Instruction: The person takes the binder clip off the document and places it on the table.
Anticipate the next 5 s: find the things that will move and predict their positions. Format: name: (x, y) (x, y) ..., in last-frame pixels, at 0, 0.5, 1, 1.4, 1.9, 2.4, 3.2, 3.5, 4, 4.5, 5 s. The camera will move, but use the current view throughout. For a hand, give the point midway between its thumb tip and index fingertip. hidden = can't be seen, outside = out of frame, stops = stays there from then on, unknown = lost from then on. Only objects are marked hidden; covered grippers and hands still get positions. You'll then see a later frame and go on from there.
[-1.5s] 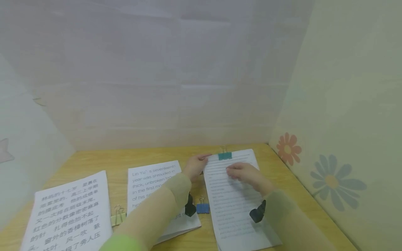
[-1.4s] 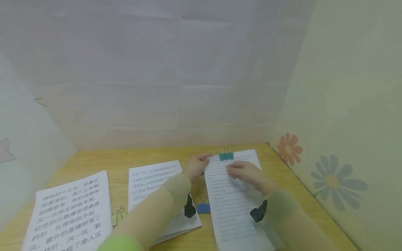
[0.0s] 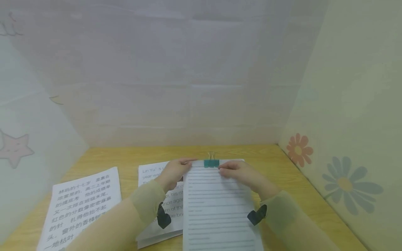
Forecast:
teal binder clip: (212, 163) (206, 167) (198, 170) (195, 173) (193, 176) (193, 178) (194, 178) (195, 176) (196, 170) (200, 170) (208, 171)
stack of white papers with small print: (219, 208) (209, 210) (201, 214) (198, 217) (195, 219) (195, 220) (196, 221) (197, 221) (197, 222) (199, 221) (202, 219)
left hand: (199, 162) (191, 165) (184, 169) (180, 172) (179, 174) (178, 176) (179, 177) (179, 178) (181, 179) (182, 178) (183, 175)
right hand: (224, 171) (222, 167) (214, 162) (202, 161) (194, 165) (194, 167) (195, 167) (196, 164) (199, 159) (203, 160) (211, 160)

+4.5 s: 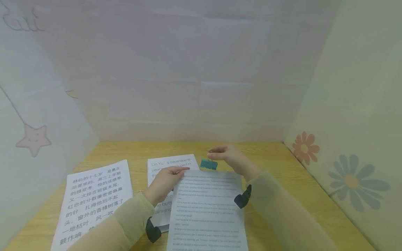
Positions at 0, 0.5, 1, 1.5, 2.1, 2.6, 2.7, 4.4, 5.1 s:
teal binder clip: (209, 164) (216, 165) (224, 165) (234, 165) (245, 165) (249, 167) (249, 167) (238, 192) (229, 220)
stack of white papers with small print: (207, 213) (210, 211) (224, 209) (237, 206) (253, 196) (256, 186) stops
left hand: (191, 171) (192, 169) (204, 167) (214, 164) (222, 156) (225, 152) (225, 151) (217, 154) (221, 163)
right hand: (212, 154) (220, 155) (228, 155) (238, 156) (250, 157) (255, 159) (255, 159) (240, 183) (229, 209)

